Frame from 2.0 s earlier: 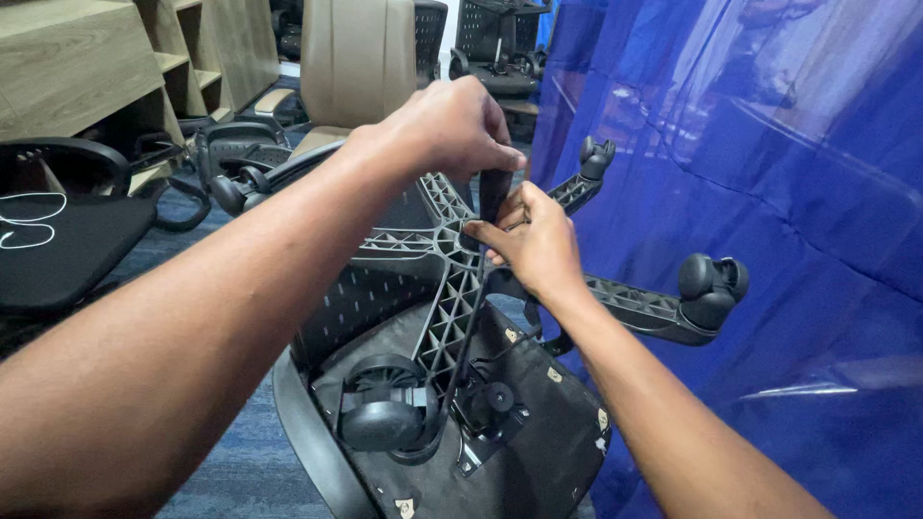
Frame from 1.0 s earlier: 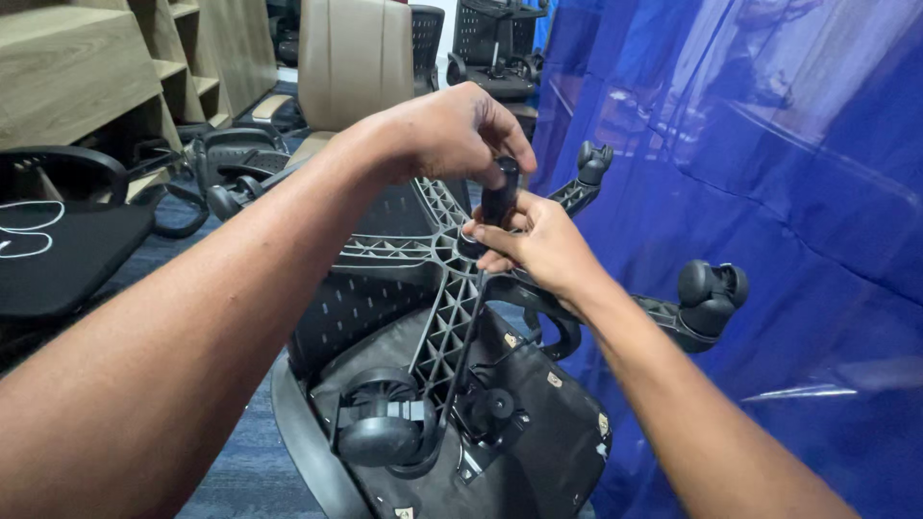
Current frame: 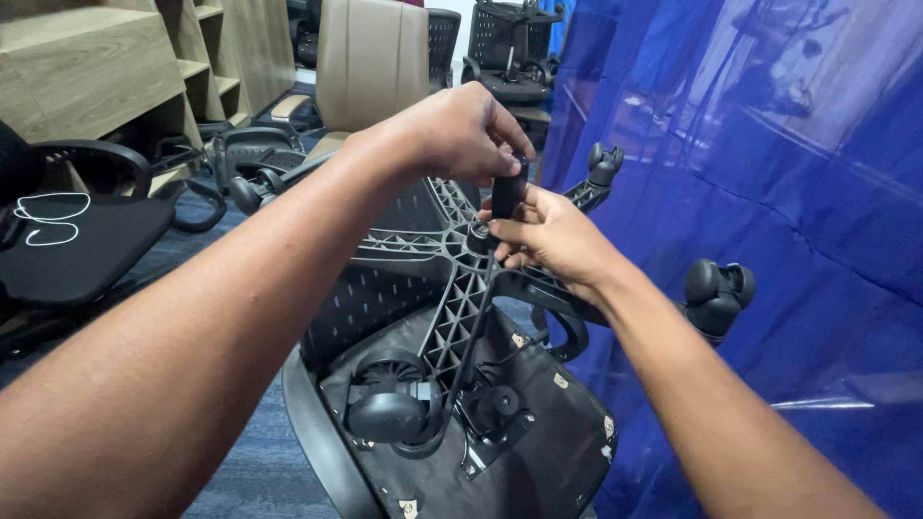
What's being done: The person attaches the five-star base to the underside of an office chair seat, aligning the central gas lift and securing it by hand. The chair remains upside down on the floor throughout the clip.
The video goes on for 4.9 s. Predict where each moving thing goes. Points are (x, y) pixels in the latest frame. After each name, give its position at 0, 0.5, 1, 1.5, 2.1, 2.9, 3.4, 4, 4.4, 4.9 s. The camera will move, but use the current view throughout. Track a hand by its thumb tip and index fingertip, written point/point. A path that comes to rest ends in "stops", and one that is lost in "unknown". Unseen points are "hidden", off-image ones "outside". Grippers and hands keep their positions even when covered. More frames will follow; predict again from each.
left hand: (510, 171)/(527, 158) (520, 166)/(507, 161) (527, 167)/(503, 164) (530, 189)/(526, 161) (531, 179)/(517, 163) (531, 176)/(511, 160) (526, 175)/(522, 159) (537, 176)/(505, 163) (517, 188)/(535, 167) (513, 180)/(524, 159)
right hand: (490, 224)/(483, 208) (476, 227)/(497, 218) (484, 222)/(499, 209) (483, 239)/(502, 231) (480, 233)/(494, 230) (479, 232)/(510, 224) (478, 235)/(489, 227) (479, 236)/(503, 215) (493, 242)/(483, 228) (499, 229)/(493, 213)

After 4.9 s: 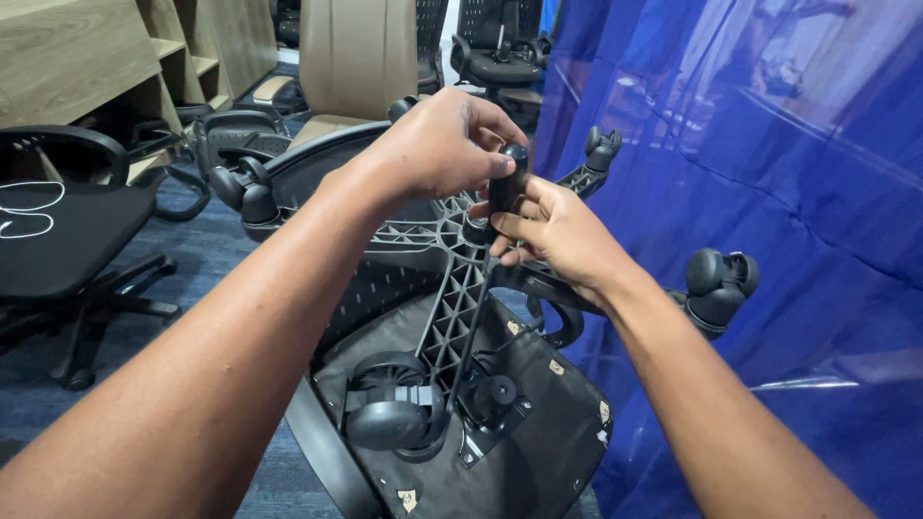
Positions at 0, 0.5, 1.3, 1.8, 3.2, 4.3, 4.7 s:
left hand: (510, 169)/(521, 146) (522, 176)/(515, 140) (522, 173)/(540, 149) (512, 164)/(525, 123) (524, 163)/(528, 145) (512, 166)/(535, 125) (533, 169)/(527, 144)
right hand: (496, 221)/(489, 204) (474, 224)/(482, 200) (494, 237)/(482, 224) (494, 228)/(486, 211) (489, 221)/(491, 209) (499, 216)/(493, 196) (477, 208)/(498, 181)

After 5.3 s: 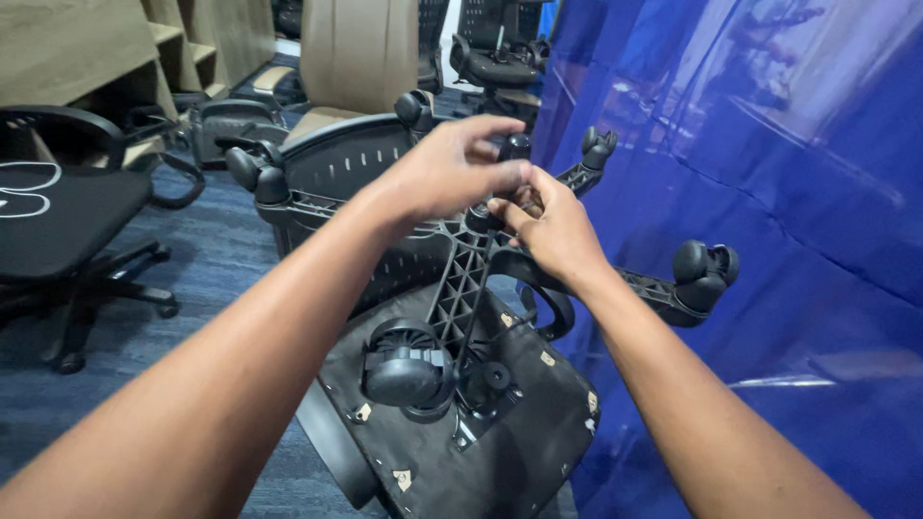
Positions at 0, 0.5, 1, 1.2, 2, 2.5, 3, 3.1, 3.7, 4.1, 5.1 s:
black-handled screwdriver: (502, 202) (523, 195) (526, 188) (522, 191) (530, 208) (521, 212) (508, 212) (505, 211) (517, 210) (510, 209) (503, 189)
five-star chair base with casters: (475, 225) (493, 229) (494, 216) (484, 222) (483, 225) (485, 228) (483, 239) (482, 241) (490, 230) (477, 225) (491, 231)
black mesh-back office chair: (444, 343) (444, 343) (444, 343) (444, 343) (431, 335) (425, 334) (438, 339) (437, 339) (430, 337) (434, 338) (454, 332)
left hand: (520, 179)/(519, 135) (498, 341)/(484, 336) (504, 288)/(475, 310) (402, 239)/(374, 218) (356, 261)/(396, 229) (367, 244)/(402, 223) (359, 236)/(411, 212) (358, 228)/(411, 212) (365, 236)/(410, 211) (454, 282)/(423, 278) (348, 284)/(357, 258)
right hand: (495, 205)/(498, 190) (516, 193)/(517, 178) (513, 201)/(521, 177) (508, 202)/(511, 189) (514, 213)/(518, 197) (502, 215)/(508, 214) (488, 212)/(491, 220) (487, 212)/(491, 216) (495, 218)/(504, 223) (491, 211)/(495, 210) (475, 192)/(488, 192)

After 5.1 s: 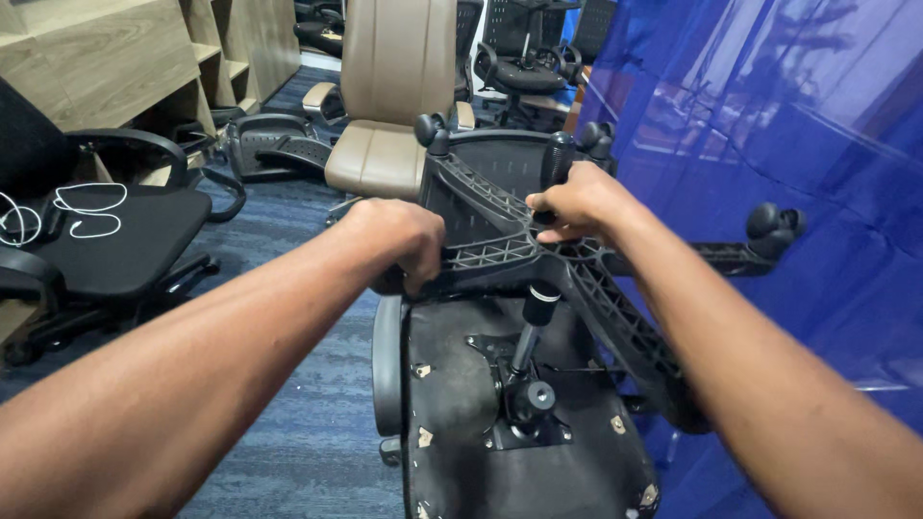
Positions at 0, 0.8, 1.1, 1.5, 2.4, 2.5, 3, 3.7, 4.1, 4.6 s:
black-handled screwdriver: (555, 195) (529, 172) (530, 170) (518, 159) (521, 153) (523, 155) (535, 135) (518, 111) (487, 224) (463, 261)
five-star chair base with casters: (548, 238) (565, 223) (565, 226) (549, 219) (493, 178) (504, 185) (522, 199) (537, 203) (518, 185) (518, 185)
black mesh-back office chair: (505, 339) (520, 315) (522, 315) (510, 299) (475, 269) (482, 277) (499, 291) (513, 295) stops
left hand: (408, 296)/(412, 268) (376, 241)/(404, 213) (374, 235)/(402, 206) (370, 200)/(398, 182) (458, 194)/(470, 167) (463, 206)/(482, 175) (477, 194)/(503, 180) (502, 191)/(534, 181) (532, 181)/(556, 172) (482, 220)/(504, 223)
right hand: (528, 199)/(539, 198) (518, 176)/(514, 181) (520, 172)/(515, 187) (508, 158)/(503, 167) (511, 145)/(514, 160) (515, 148)/(520, 163) (524, 130)/(530, 139) (504, 97)/(507, 131) (477, 212)/(483, 228) (448, 261)/(462, 263)

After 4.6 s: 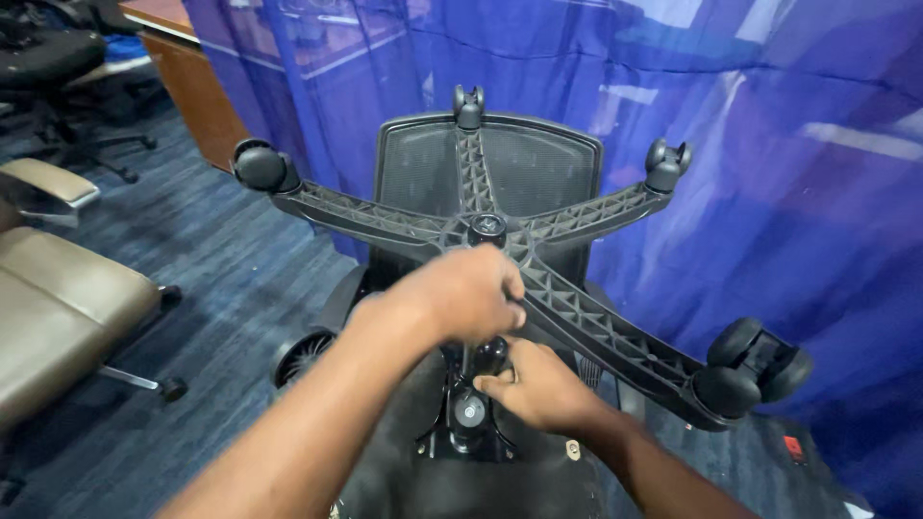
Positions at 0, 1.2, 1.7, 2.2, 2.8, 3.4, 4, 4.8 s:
black-handled screwdriver: (487, 368) (505, 381) (524, 387) (515, 377) (501, 356) (504, 353) (504, 356) (492, 359)
left hand: (517, 321)/(516, 297) (462, 407)/(473, 382) (504, 409)/(509, 380) (494, 405)/(497, 373) (491, 398)/(494, 381) (495, 399)/(506, 377) (493, 400)/(496, 379) (494, 392)/(501, 379)
right hand: (482, 386)/(482, 369) (499, 393)/(510, 382) (508, 405)/(528, 388) (488, 385)/(513, 375) (485, 364)/(491, 345) (483, 357)/(515, 349) (490, 360)/(527, 359) (498, 367)/(505, 323)

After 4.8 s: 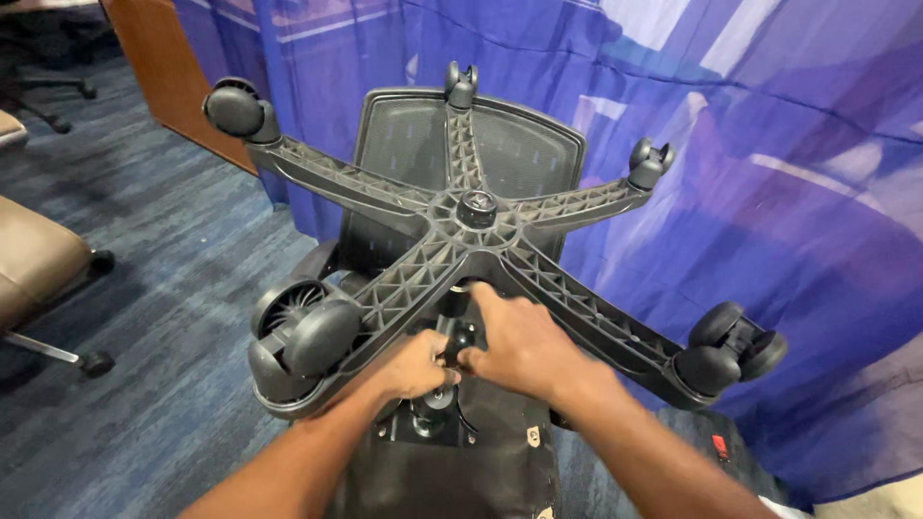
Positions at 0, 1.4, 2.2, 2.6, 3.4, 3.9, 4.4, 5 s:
black-handled screwdriver: (459, 346) (465, 351) (468, 349) (464, 341) (466, 334) (469, 325) (485, 342) (477, 319)
left hand: (458, 381)/(465, 368) (472, 389)/(464, 350) (457, 368)/(463, 344) (471, 361)/(463, 334) (461, 349)/(462, 314) (469, 338)/(477, 313) (489, 357)/(469, 318) (481, 342)/(468, 310)
right hand: (467, 352)/(474, 309) (462, 338)/(488, 355) (461, 350)/(483, 338) (465, 318)/(493, 330) (472, 313)/(489, 324) (466, 314)/(488, 324) (482, 349)/(494, 333) (481, 333)/(492, 314)

